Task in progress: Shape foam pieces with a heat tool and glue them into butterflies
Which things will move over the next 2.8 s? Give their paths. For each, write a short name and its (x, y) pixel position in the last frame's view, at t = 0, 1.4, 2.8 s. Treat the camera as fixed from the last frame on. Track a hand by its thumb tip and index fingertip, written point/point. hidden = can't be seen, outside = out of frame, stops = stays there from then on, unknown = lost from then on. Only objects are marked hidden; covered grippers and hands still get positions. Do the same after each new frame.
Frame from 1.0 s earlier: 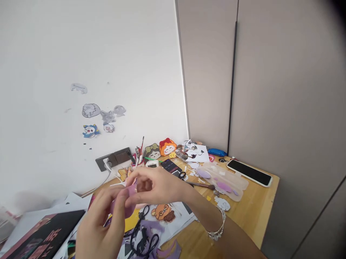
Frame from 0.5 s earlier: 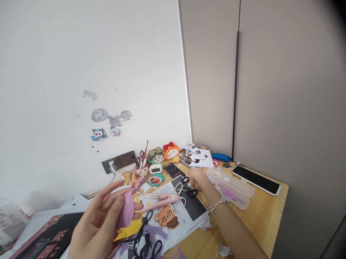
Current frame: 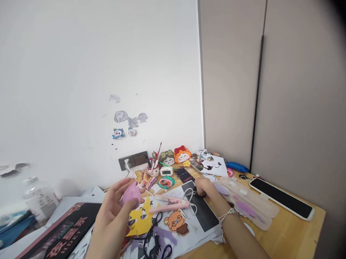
pink-purple foam petal: (131, 194) hidden (162, 239)
black-handled scissors: (199, 191) hidden (209, 202)
left hand: (136, 191)/(130, 179) (149, 191)/(157, 196) (177, 226)/(175, 212)
right hand: (190, 183)/(191, 180) (180, 159)/(184, 161) (208, 176)/(202, 171)

